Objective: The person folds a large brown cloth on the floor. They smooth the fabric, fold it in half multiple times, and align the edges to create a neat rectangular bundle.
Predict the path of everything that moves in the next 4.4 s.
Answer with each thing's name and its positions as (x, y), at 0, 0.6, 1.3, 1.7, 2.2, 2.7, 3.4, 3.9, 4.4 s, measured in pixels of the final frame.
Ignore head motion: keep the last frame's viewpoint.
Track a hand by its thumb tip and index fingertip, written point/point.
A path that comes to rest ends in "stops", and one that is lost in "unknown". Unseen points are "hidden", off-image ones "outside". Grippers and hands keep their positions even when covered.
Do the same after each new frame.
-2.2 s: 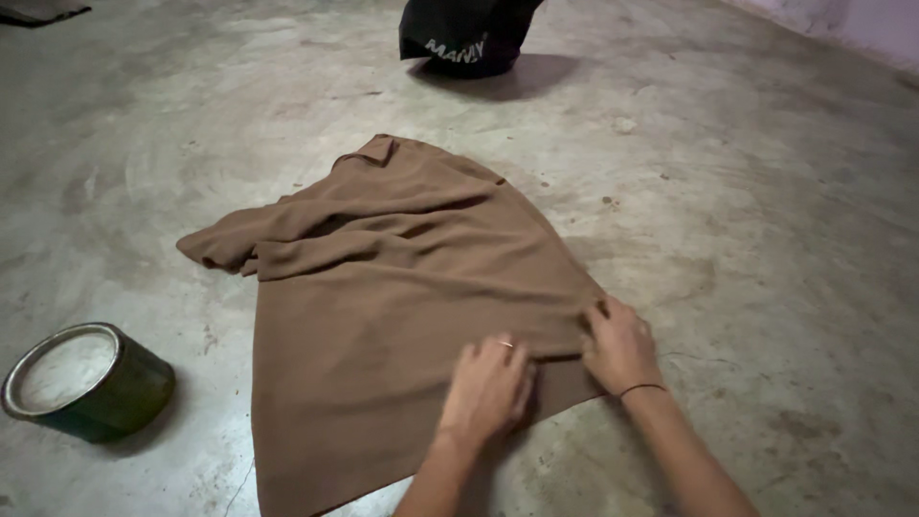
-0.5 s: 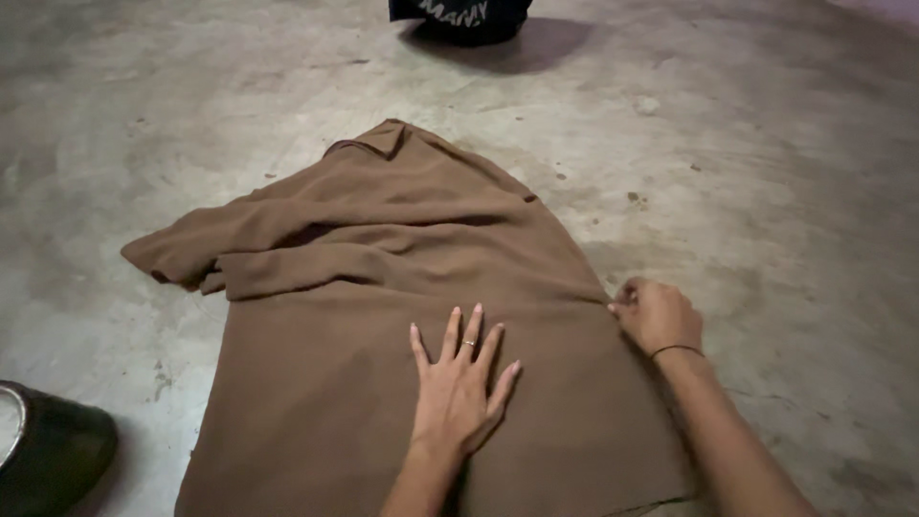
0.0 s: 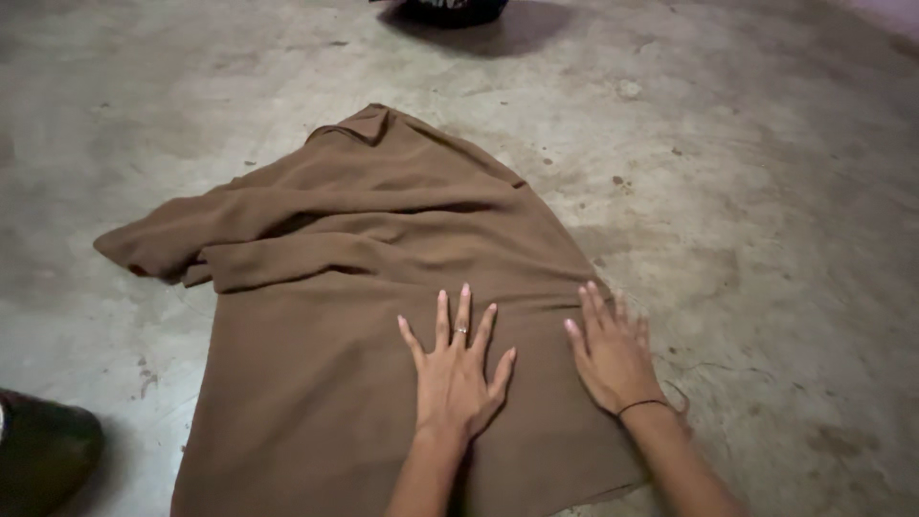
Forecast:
large brown cloth: (395, 302) (407, 316) (404, 310) (403, 301) (394, 290) (386, 325) (391, 313) (402, 301) (384, 295)
left hand: (511, 351)/(489, 301) (453, 301)/(426, 263) (433, 260)/(416, 238) (417, 276)/(403, 257) (416, 327)/(390, 264) (439, 351)/(390, 303) (369, 308)/(328, 331) (361, 255)/(314, 235) (326, 228)/(298, 195)
right hand: (563, 326)/(584, 286) (504, 312)/(526, 273) (520, 242)/(535, 246) (534, 219)/(547, 207) (465, 281)/(482, 236) (469, 329)/(489, 284) (455, 273)/(464, 252) (425, 251)/(450, 199) (399, 223)/(433, 185)

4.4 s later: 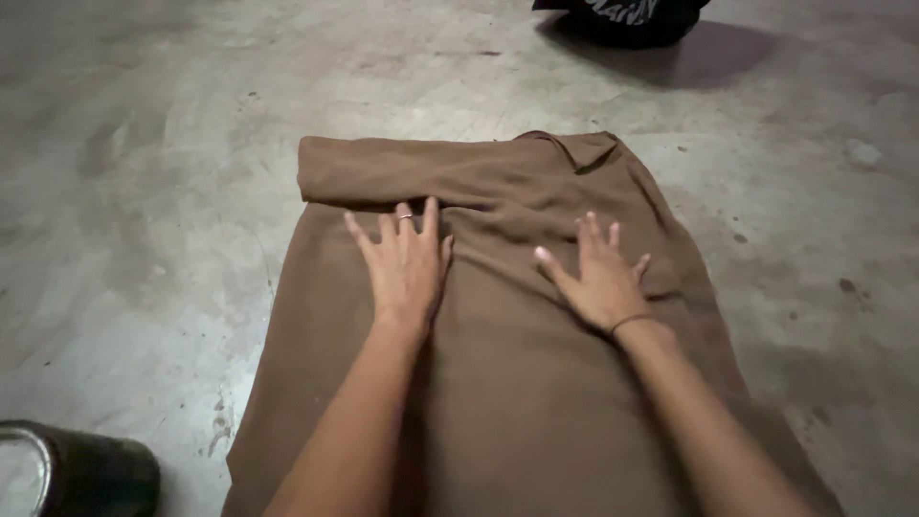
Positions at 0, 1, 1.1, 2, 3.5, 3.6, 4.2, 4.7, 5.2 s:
large brown cloth: (495, 337) (543, 397) (549, 394) (552, 369) (531, 378) (535, 378) (536, 342) (520, 337) (495, 319)
left hand: (448, 242)/(426, 196) (484, 448)/(456, 383) (480, 446)/(447, 384) outside/(503, 507) (308, 302)/(328, 278) (299, 268)/(322, 250) (354, 252)/(360, 233) (328, 178)/(339, 170) (356, 187)/(321, 154)
right hand: (536, 256)/(584, 215) (579, 431)/(636, 368) (603, 449)/(662, 390) outside/(777, 499) (848, 362)/(827, 327) (842, 322)/(818, 293) (736, 267)/(738, 254) (755, 222)/(749, 241) (641, 233)/(681, 190)

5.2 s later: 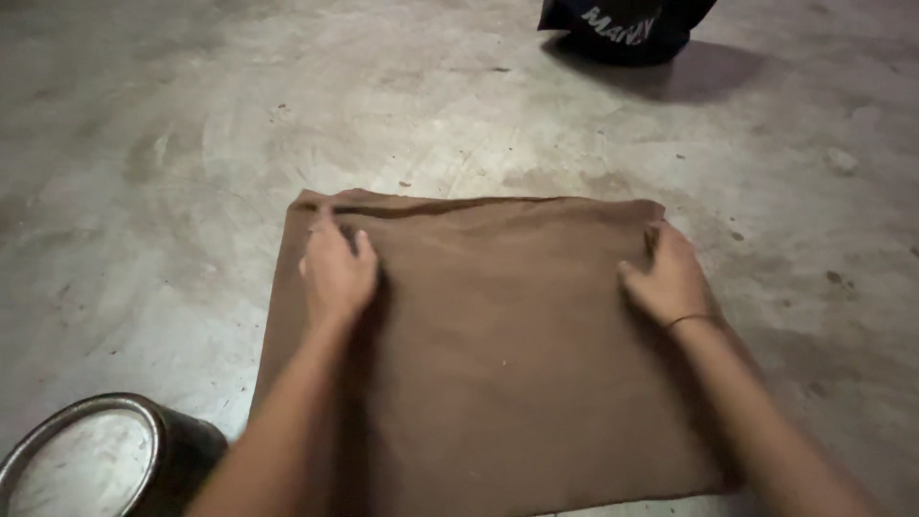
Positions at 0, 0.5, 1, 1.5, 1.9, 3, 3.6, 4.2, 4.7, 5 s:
large brown cloth: (495, 352) (522, 346) (499, 354) (489, 355) (515, 373) (520, 371) (514, 347) (515, 435) (527, 396) (527, 399)
left hand: (359, 232)/(325, 202) (514, 335)/(493, 286) (564, 378)/(534, 327) (631, 432)/(600, 366) (647, 473)/(622, 396) outside/(279, 514) (429, 488)/(414, 413) outside/(423, 506) (532, 385)/(516, 351) (533, 349)/(521, 328)
right hand: (623, 265)/(656, 225) (649, 345)/(664, 298) (770, 435)/(815, 443) (841, 420)/(791, 411) (802, 461)/(815, 430) (489, 480)/(520, 398) (628, 412)/(643, 377) (649, 499)/(685, 491) (674, 403)/(710, 373) (666, 381)/(697, 335)

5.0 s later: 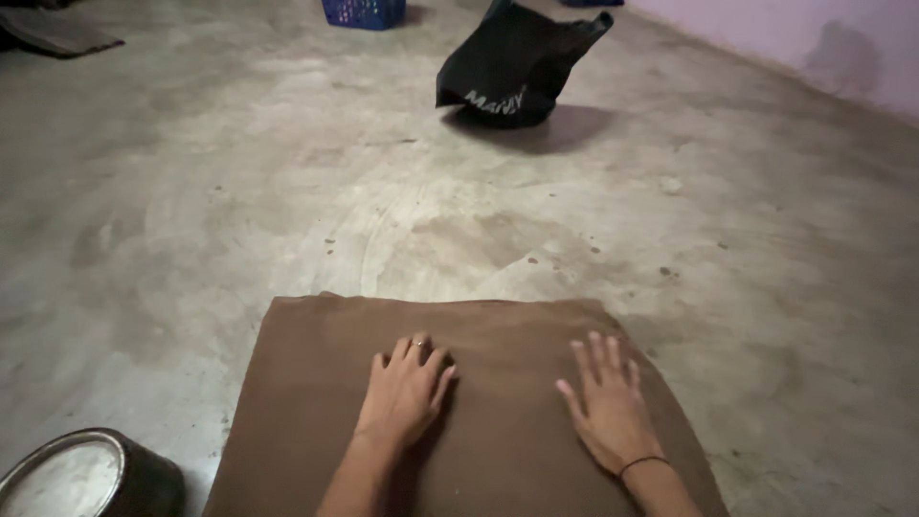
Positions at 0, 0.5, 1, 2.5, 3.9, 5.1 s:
large brown cloth: (452, 416) (470, 430) (474, 422) (433, 425) (552, 417) (496, 430)
left hand: (451, 373)/(441, 355) (412, 327)/(402, 304) (437, 316)/(424, 291) (618, 382)/(647, 366) (526, 257)/(541, 245) (333, 342)/(341, 329)
right hand: (564, 383)/(587, 341) (587, 329)/(601, 313) (595, 314)/(608, 296) (623, 405)/(623, 383) (699, 395)/(711, 353) outside

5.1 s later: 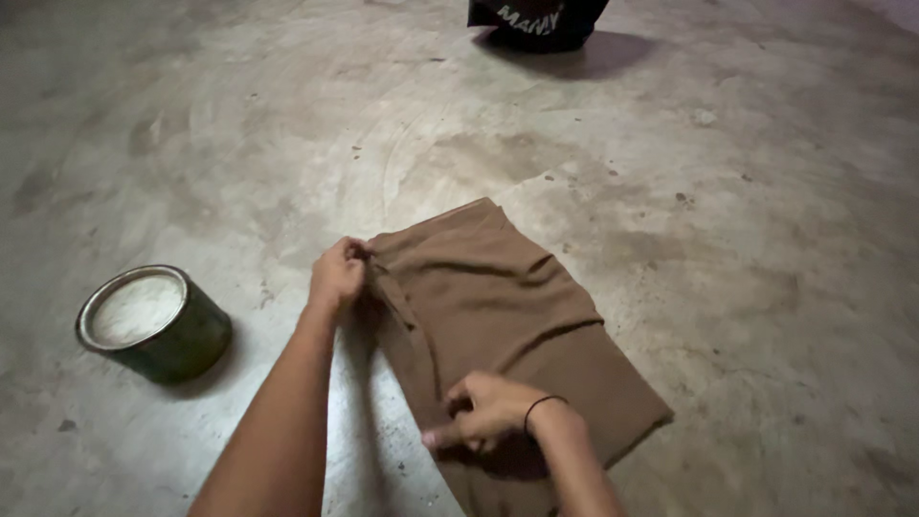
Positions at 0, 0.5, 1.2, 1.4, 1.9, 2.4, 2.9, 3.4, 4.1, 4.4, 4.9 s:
large brown cloth: (503, 345) (488, 353) (482, 347) (477, 344) (479, 345) (476, 345) (465, 350) (464, 355) (486, 361) (502, 353) (511, 353)
left hand: (357, 258)/(365, 248) (370, 288)/(362, 261) (533, 257)/(514, 246) (522, 251)/(511, 242) (474, 200)/(463, 194) (487, 204)/(494, 195) (460, 214)/(456, 199) (478, 227)/(467, 212) (448, 249)/(420, 241) (431, 252)/(413, 232) (409, 244)/(388, 225)
right hand: (431, 444)/(450, 413) (473, 348)/(476, 341) (552, 329)/(591, 306) (546, 331)/(591, 305) (537, 341)/(583, 313) (554, 336)/(589, 315) (566, 338)/(594, 337) (585, 341)/(597, 337) (617, 349)/(626, 332) (634, 292)/(651, 273) (631, 297)/(657, 301)

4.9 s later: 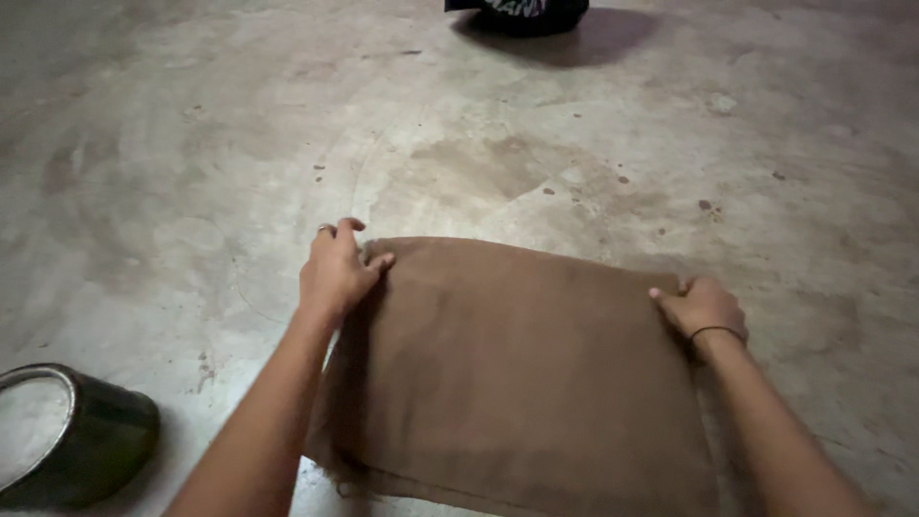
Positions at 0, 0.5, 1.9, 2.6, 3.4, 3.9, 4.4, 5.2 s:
large brown cloth: (517, 373) (520, 370) (490, 343) (512, 354) (508, 345) (498, 352) (499, 349) (513, 355)
left hand: (385, 255)/(359, 235) (384, 262)/(360, 263) (450, 478)/(418, 359) (362, 336)/(383, 319) (338, 428)/(359, 398) (481, 405)/(462, 339) (487, 352)/(459, 311) (518, 297)/(506, 257)
right hand: (652, 294)/(681, 296) (663, 290)/(683, 307) (610, 351)/(603, 329) (664, 283)/(661, 279) (668, 397)/(655, 364) (512, 395)/(525, 342) (609, 337)/(644, 309) (574, 298)/(600, 265)

